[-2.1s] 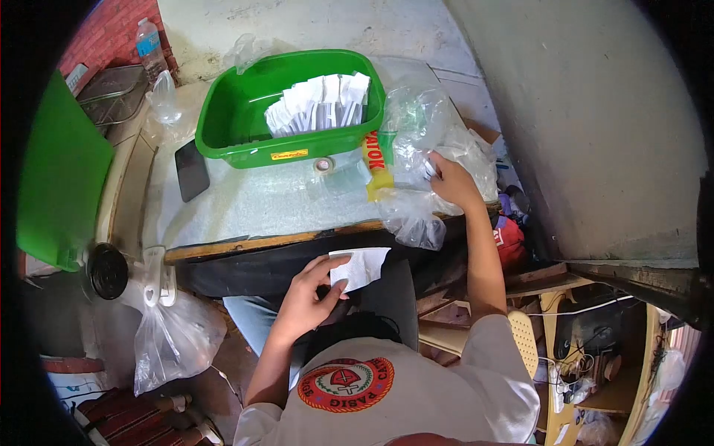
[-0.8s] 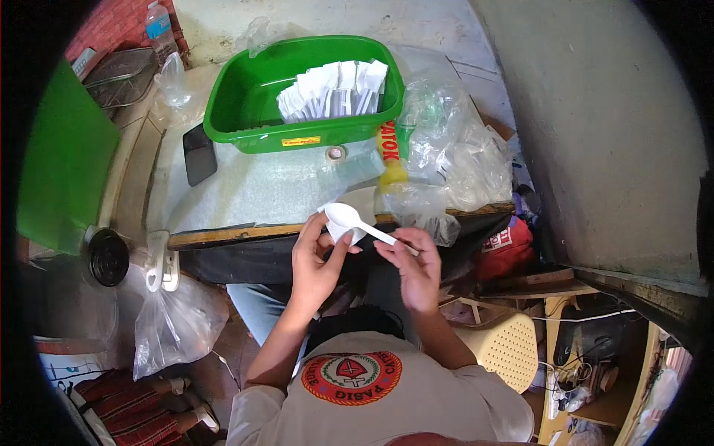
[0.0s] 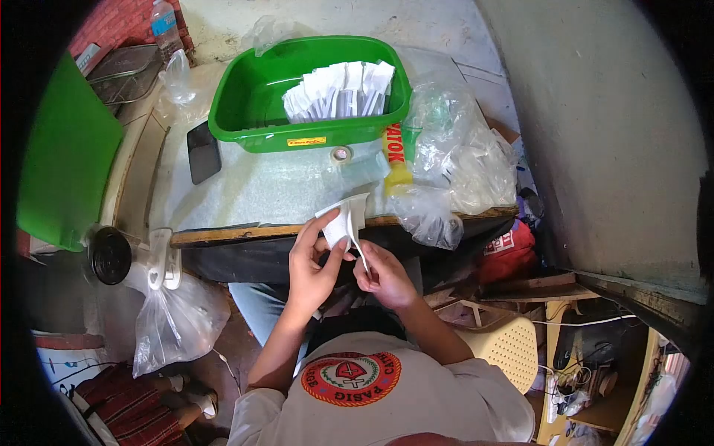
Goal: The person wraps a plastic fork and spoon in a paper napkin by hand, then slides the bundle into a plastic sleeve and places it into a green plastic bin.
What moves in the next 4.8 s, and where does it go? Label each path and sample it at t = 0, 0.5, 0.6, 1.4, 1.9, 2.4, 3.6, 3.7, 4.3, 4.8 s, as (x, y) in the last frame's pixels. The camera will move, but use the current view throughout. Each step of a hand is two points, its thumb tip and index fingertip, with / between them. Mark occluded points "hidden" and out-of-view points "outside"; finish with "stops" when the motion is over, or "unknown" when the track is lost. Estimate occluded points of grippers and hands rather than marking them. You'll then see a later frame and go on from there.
white paper napkin: (343, 221) (351, 221) (352, 223) (367, 248) (371, 254) (365, 245) (368, 251) (368, 253) (374, 248) (366, 244)
white plastic spoon: (356, 240) (359, 237) (357, 236) (377, 265) (382, 281) (381, 270) (383, 286) (383, 284) (380, 284) (371, 286)
left hand: (342, 243)/(336, 213) (335, 247)/(328, 216) (329, 250)/(326, 219) (340, 275)/(344, 264) (347, 272)/(343, 263) (336, 248)/(332, 237) (348, 245)/(338, 224) (350, 247)/(339, 226) (350, 247)/(359, 225) (348, 243)/(345, 240)
right hand: (367, 243)/(346, 254) (365, 239)/(354, 227) (366, 239)/(356, 225) (386, 270)/(374, 259) (389, 271)/(381, 256) (383, 269)/(378, 252) (371, 272)/(367, 252) (372, 264)/(369, 255) (371, 263)/(366, 251) (365, 265)/(362, 255)

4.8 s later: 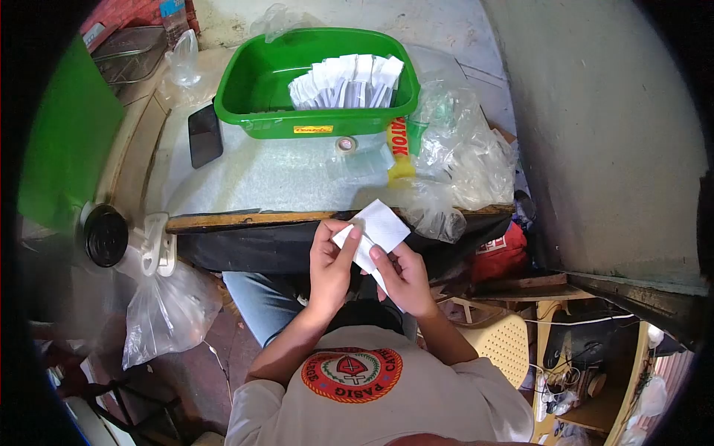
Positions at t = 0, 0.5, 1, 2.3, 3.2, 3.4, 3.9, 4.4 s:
white paper napkin: (373, 232) (367, 235) (368, 231) (364, 229) stops
white plastic spoon: (376, 274) (370, 271) (374, 270) (370, 257) (368, 265) (366, 263) (375, 265) (376, 263)
left hand: (355, 231)/(352, 228) (354, 227)/(351, 227) (349, 223)/(342, 207) (345, 218)/(355, 206) (330, 214)/(343, 205) (331, 215)/(343, 207) (343, 218)/(353, 205) (342, 220)/(354, 215)
right hand: (371, 253)/(368, 244) (365, 255)/(362, 247) (370, 247)/(364, 247) (368, 261)/(365, 230) (361, 251)/(355, 234) (362, 250)/(359, 233) (364, 241)/(360, 227) (367, 243)/(363, 233)

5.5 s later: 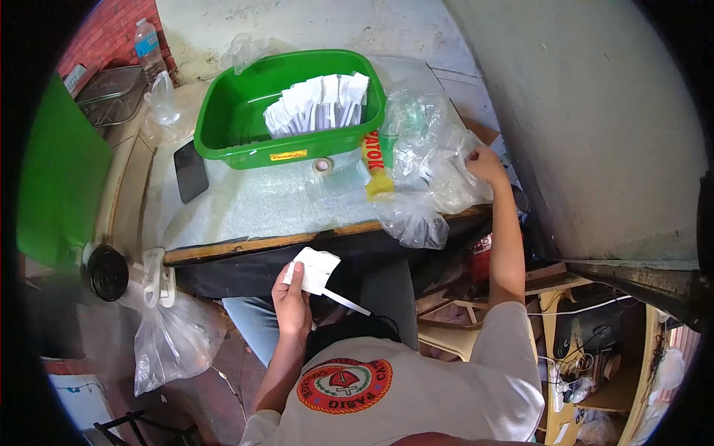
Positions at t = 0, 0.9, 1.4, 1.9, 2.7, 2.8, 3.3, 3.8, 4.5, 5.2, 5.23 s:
white paper napkin: (314, 270) (318, 270) (325, 263) (327, 239) (322, 230) (322, 230) (326, 233) (329, 235) (321, 235) (318, 240) (318, 240)
white plastic spoon: (334, 295) (336, 296) (343, 289) (348, 269) (342, 266) stops
white plastic fork: hidden (474, 155) (498, 160) (345, 256) (337, 259) (336, 259) (338, 261) stops
left hand: (295, 265)/(304, 258) (301, 264)/(310, 258) (308, 258)/(315, 252) (309, 244)/(316, 232) (300, 236)/(308, 226) (299, 235)/(307, 224) (302, 234)/(312, 225) (302, 235)/(313, 225) (314, 244)/(312, 220) (323, 248)/(315, 209) (323, 247)/(316, 209)
right hand: (465, 163)/(469, 161) (478, 161)/(477, 152) (522, 175)/(524, 178) (374, 268)/(377, 260) (363, 274)/(359, 263) (363, 274)/(357, 265) (363, 274)/(359, 268) (364, 272)/(363, 269) (356, 274)/(354, 266) stops

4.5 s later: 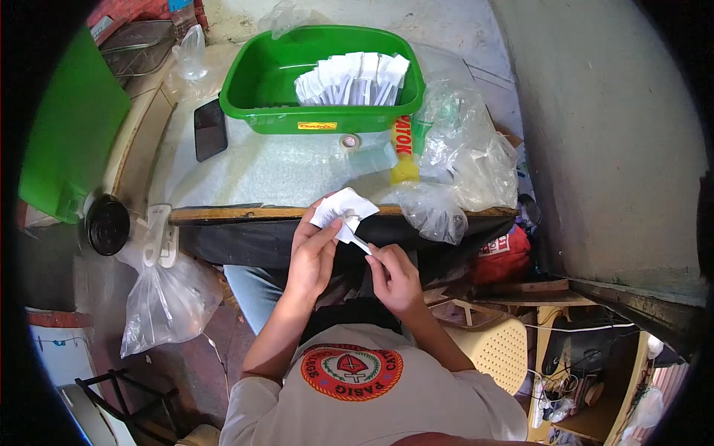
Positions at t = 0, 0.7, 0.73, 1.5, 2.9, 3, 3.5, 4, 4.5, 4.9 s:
white paper napkin: (344, 211) (341, 216) (341, 215) (338, 226) (345, 226) (347, 225) (363, 247) (370, 257) (368, 259) (358, 258)
white plastic spoon: (358, 242) (358, 245) (358, 244) (352, 253) (355, 263) (349, 266) hidden hidden hidden (330, 294)
white plastic fork: (359, 242) (359, 245) (359, 244) (353, 253) (356, 263) (354, 267) hidden hidden hidden (341, 294)
left hand: (336, 219)/(336, 194) (346, 224)/(342, 183) (346, 224)/(343, 183) (344, 226)/(349, 179) (371, 222)/(380, 194) (372, 222)/(381, 194) (359, 247)/(374, 195) (367, 261)/(384, 211) (371, 262)/(394, 213) (372, 268)/(393, 207)
right hand: (372, 256)/(372, 248) (372, 259)/(368, 251) (371, 260)/(367, 252) (363, 264)/(360, 260) (361, 279)/(347, 283) (360, 275)/(354, 269) (375, 248)/(372, 233) (380, 269)/(380, 257) (377, 275)/(373, 256) (377, 266)/(364, 253)

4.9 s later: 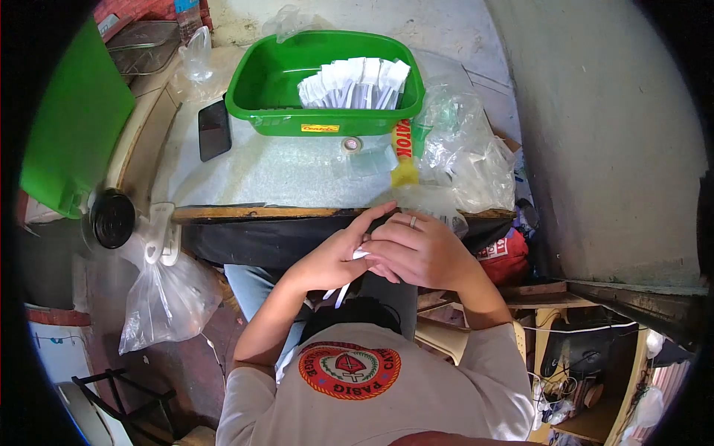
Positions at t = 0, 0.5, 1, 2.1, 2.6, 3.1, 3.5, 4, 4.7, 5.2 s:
white paper napkin: (360, 254) (365, 235) (377, 230) (432, 243) (423, 223) (423, 178) (489, 219) (434, 235) (381, 266) (374, 276)
white plastic spoon: (332, 290) (339, 280) (354, 268) (400, 248) (397, 234) (399, 201) (453, 238) (407, 264) (359, 291) (350, 299)
white plastic fork: (344, 290) (343, 281) (360, 277) (405, 258) (402, 241) (404, 208) (465, 246) (416, 271) (365, 297) (356, 306)
clear plastic sleeve: hidden hidden hidden (359, 163) (370, 165) (381, 169) (377, 173) (407, 235) (384, 255) (367, 269)
left hand: (374, 265)/(394, 206) (378, 249)/(394, 246) (384, 259)/(398, 243) (344, 172)/(334, 161) (382, 148)/(386, 142) (390, 160)/(394, 159) (382, 176)/(384, 170) (411, 232)/(423, 212) (373, 250)/(380, 237) (350, 246)/(355, 239)
right hand: (379, 262)/(367, 249) (380, 234)/(378, 218) (381, 228)/(369, 223) (437, 237)/(429, 231) (424, 218)/(421, 208) (424, 176)/(419, 171) (492, 215)/(485, 208) (434, 236)/(429, 228) (383, 262)/(374, 254) (375, 274)/(364, 261)

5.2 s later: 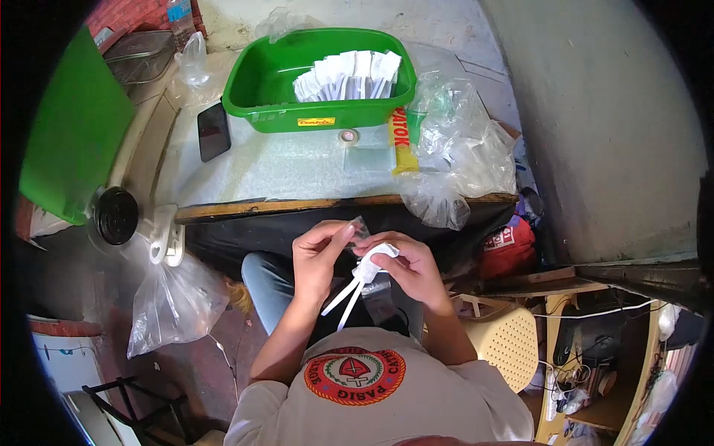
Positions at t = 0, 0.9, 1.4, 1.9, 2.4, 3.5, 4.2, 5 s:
white paper napkin: (375, 261) (432, 200) (416, 197) (450, 187) (447, 185) (414, 215) (413, 220) (411, 225)
white plastic spoon: (351, 285) (401, 227) (389, 219) (415, 216) (414, 221) (388, 237) (379, 240) (383, 244)
white plastic fork: (357, 292) (409, 236) (393, 223) (418, 220) (417, 224) (393, 241) (384, 243) (387, 246)
clear plastic sleeve: (367, 254) (351, 300) (377, 290) (391, 281) (368, 293) (374, 277) (365, 272) (380, 274)
left hand: (349, 231)/(353, 224) (354, 274)/(357, 267) (379, 258)/(378, 250) (373, 253)/(373, 249) (382, 263)/(384, 253) (386, 256)/(386, 234) (390, 247)/(387, 219) (406, 248)/(396, 224)
right hand: (375, 258)/(363, 246) (442, 190)/(428, 188) (421, 188)/(411, 182) (462, 176)/(448, 168) (457, 172)/(439, 165) (410, 217)/(402, 205) (411, 215)/(404, 204) (412, 223)/(407, 208)

